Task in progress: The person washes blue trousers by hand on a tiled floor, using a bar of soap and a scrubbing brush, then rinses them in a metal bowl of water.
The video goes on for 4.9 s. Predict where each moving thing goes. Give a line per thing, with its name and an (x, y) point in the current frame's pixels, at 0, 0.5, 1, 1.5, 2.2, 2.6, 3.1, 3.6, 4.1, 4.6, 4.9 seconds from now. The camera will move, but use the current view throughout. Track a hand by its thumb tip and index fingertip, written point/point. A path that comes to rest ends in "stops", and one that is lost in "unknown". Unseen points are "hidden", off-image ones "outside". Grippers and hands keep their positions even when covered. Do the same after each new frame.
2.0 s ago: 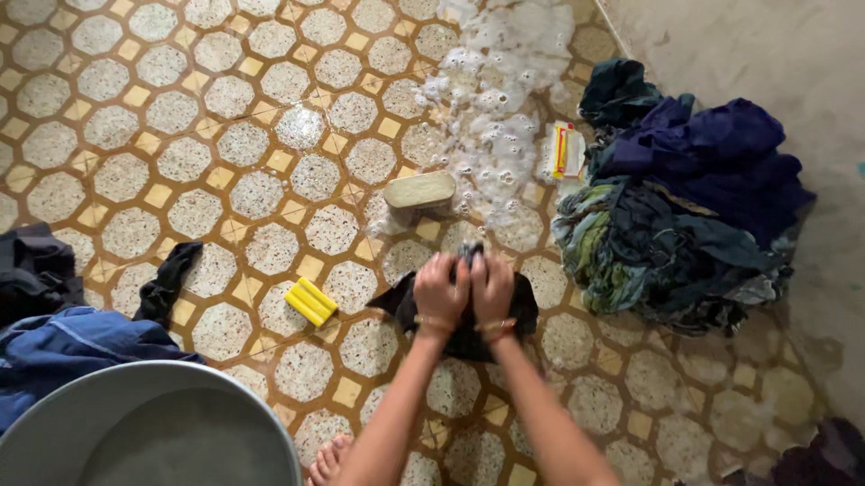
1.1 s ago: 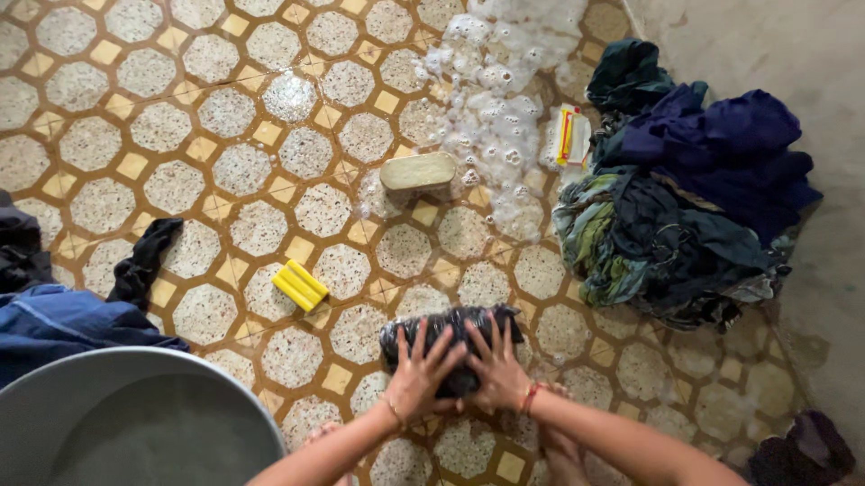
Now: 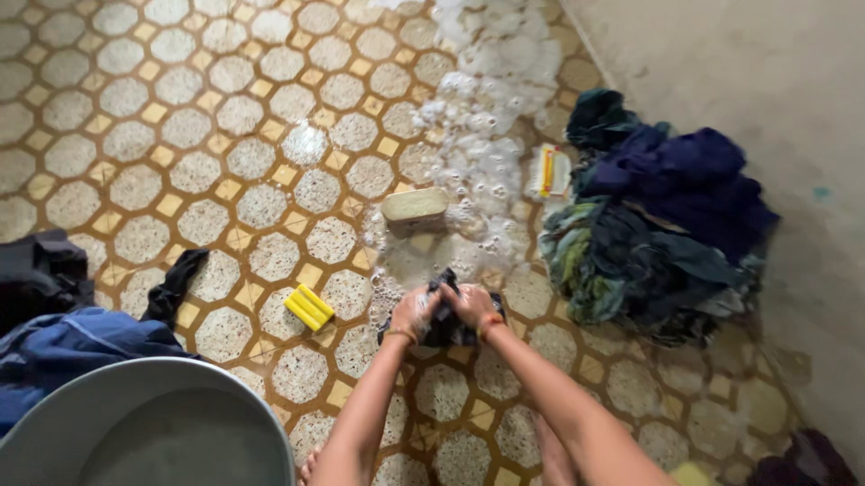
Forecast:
black wet garment: (443, 313) (448, 305) (648, 123) (698, 199) stops
blue trousers: (74, 344) (74, 344) (74, 344) (74, 344) (74, 344) (74, 344) (59, 332) (228, 168) (441, 296) (443, 319) (433, 315)
left hand: (441, 293)/(434, 288) (439, 307)/(409, 294) (547, 243)/(552, 216) (403, 264)/(399, 260) (188, 346)/(192, 359) (280, 252)/(275, 255) (70, 319)/(54, 324) (134, 179)/(152, 182) (380, 318)/(358, 316) (378, 300)/(369, 297) (394, 317)/(387, 312)
right hand: (443, 291)/(449, 290) (456, 338)/(463, 297) (680, 182)/(740, 122) (517, 230)/(531, 195) (389, 321)/(391, 303) (380, 357)/(357, 332) (373, 353)/(357, 318) (388, 292)/(391, 271) (532, 254)/(513, 255) (424, 326)/(447, 304) (437, 288)/(451, 284)

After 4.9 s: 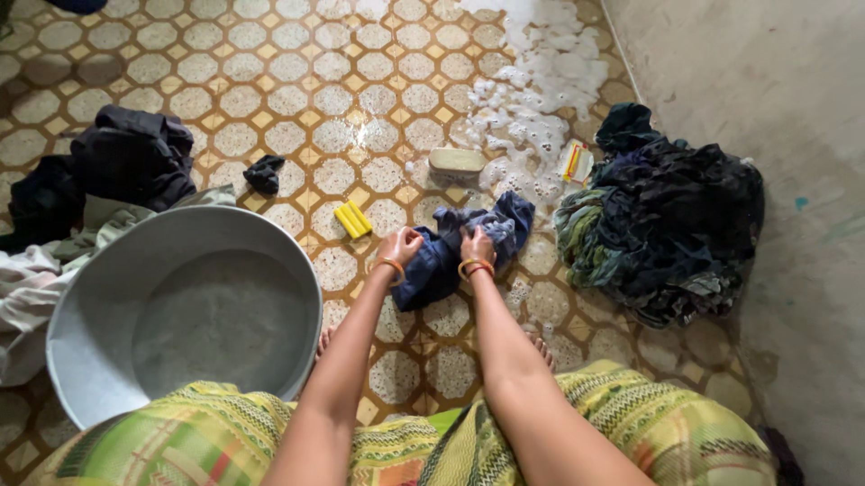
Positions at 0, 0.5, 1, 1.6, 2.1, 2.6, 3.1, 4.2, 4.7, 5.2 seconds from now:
blue trousers: (453, 250) (467, 231) (450, 192) (442, 210) (441, 213) (454, 161) (506, 159) (487, 74) (463, 99) (455, 193)
left hand: (423, 237)/(417, 236) (470, 204)/(471, 165) (435, 127)/(413, 115) (446, 125)/(443, 138) (470, 119)/(465, 145) (410, 63)/(414, 58) (460, 92)/(426, 43) outside (387, 134)/(419, 124) (459, 259)/(460, 233)
right hand: (461, 226)/(472, 230) (493, 150)/(488, 171) (494, 151)/(510, 139) (469, 169)/(488, 141) (472, 151)/(467, 134) (505, 110)/(530, 123) (594, 113)/(660, 96) (601, 4)/outside (529, 162)/(534, 161) (472, 209)/(483, 207)

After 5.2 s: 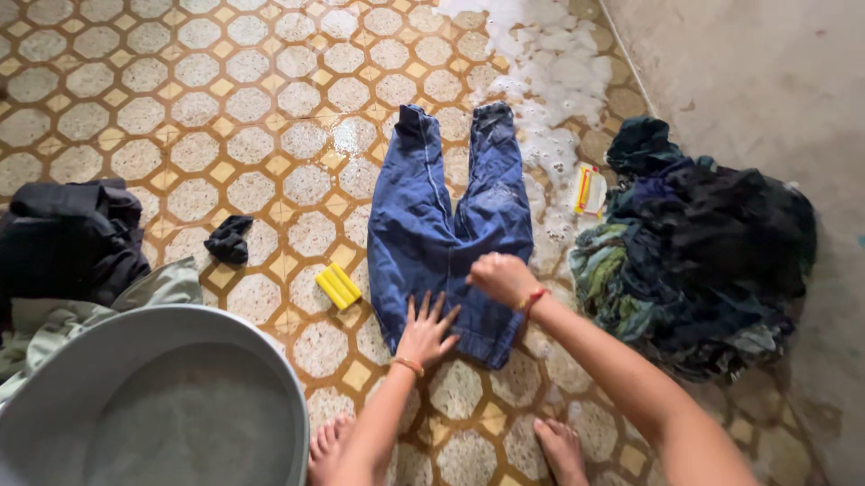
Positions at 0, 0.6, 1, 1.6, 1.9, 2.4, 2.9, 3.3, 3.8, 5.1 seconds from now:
blue trousers: (449, 254) (444, 263) (447, 254) (452, 258) (454, 261) (455, 274) (475, 355) (462, 347) (473, 387) (467, 440)
beige scrubbing brush: hidden hidden (462, 194) (574, 264) (579, 316) (589, 340) stops
left hand: (457, 336)/(457, 306) (457, 342)/(456, 306) (455, 341)/(455, 306) (458, 345)/(457, 308) (460, 352)/(460, 311) (427, 373)/(420, 340) (473, 431)/(456, 422) (388, 302)/(388, 312) (370, 292)/(401, 303) (427, 286)/(416, 276)
right hand: (469, 281)/(482, 278) (454, 226)/(462, 216) (464, 205)/(472, 199) (589, 248)/(589, 248) (582, 300)/(599, 293) (465, 340)/(474, 335) (478, 388)/(492, 387) (440, 295)/(454, 287) (443, 368)/(437, 360) (429, 311)/(433, 297)

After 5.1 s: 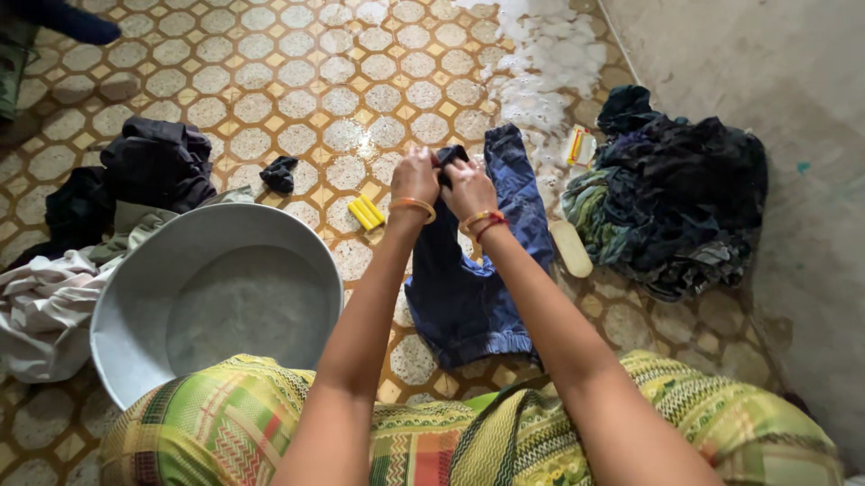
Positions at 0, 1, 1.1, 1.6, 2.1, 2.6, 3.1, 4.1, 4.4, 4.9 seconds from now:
blue trousers: (470, 290) (476, 274) (479, 274) (476, 271) (474, 271) (472, 251) (478, 245) (478, 240) (485, 243) (451, 235)
left hand: (440, 169)/(432, 161) (447, 122)/(446, 118) (453, 121)/(454, 126) (470, 136)/(464, 123) (440, 142)/(415, 128) (410, 93)/(394, 69) (375, 64)/(350, 47) (412, 206)/(400, 203) (469, 199)/(453, 182) (433, 176)/(413, 155)
right hand: (442, 186)/(445, 176) (466, 138)/(460, 141) (469, 137)/(461, 141) (474, 119)/(464, 111) (474, 144)/(484, 132) (448, 132)/(462, 79) (467, 185)/(462, 176) (480, 215)/(489, 215) (512, 196)/(521, 187) (475, 199)/(493, 180)

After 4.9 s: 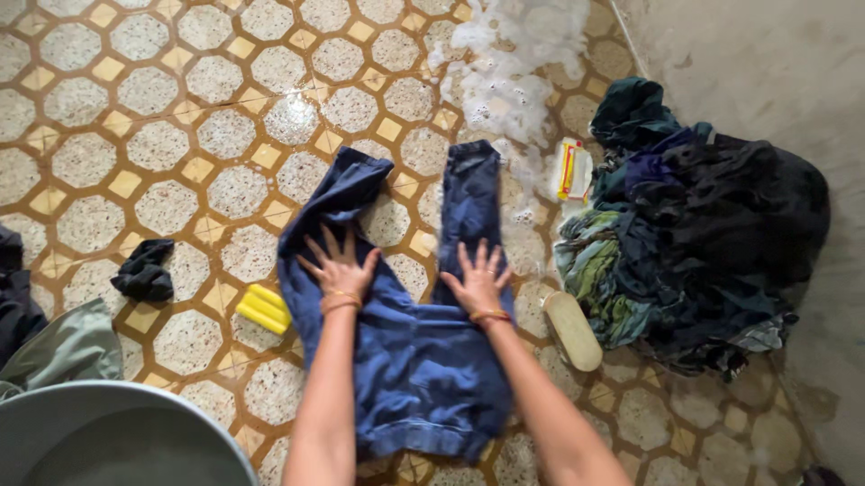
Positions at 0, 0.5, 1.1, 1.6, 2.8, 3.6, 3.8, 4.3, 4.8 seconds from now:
blue trousers: (412, 331) (412, 308) (396, 302) (398, 283) (417, 310) (425, 363) stops
large grey metal basin: (122, 443) (122, 443) (122, 443) (122, 443) (122, 443) outside outside (138, 424) (140, 341)
left hand: (379, 251)/(348, 222) (439, 224)/(422, 221) (380, 283)/(355, 257) (373, 242)/(351, 208) (406, 389)/(392, 348) (214, 410)/(197, 410) (256, 398)/(196, 399) (296, 378)/(268, 346) (282, 389)/(288, 332)
right hand: (439, 277)/(459, 244) (475, 228)/(491, 224) (422, 308)/(440, 270) (431, 271)/(442, 245) (452, 369)/(454, 330) (427, 375)/(437, 362) (422, 391)/(439, 357) (415, 388)/(436, 352) unknown

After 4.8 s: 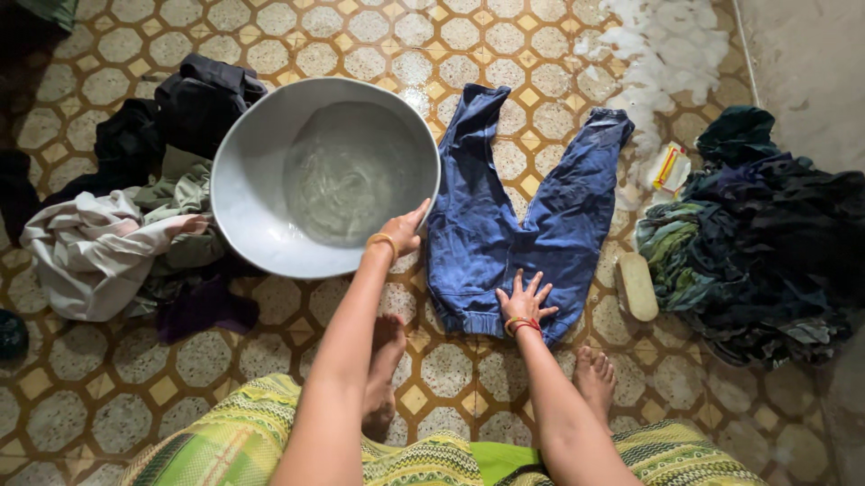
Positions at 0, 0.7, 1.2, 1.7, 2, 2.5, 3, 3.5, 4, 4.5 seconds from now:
shiny steel pot: hidden outside outside outside outside (163, 413) (168, 365) (221, 376) (237, 363) (246, 318)
left hand: (411, 237)/(428, 197) (96, 155)/(54, 131) outside outside outside (280, 378)/(277, 361) (143, 388)/(138, 375) (168, 378)/(163, 348) (149, 314)/(163, 308) (165, 218)/(184, 231)

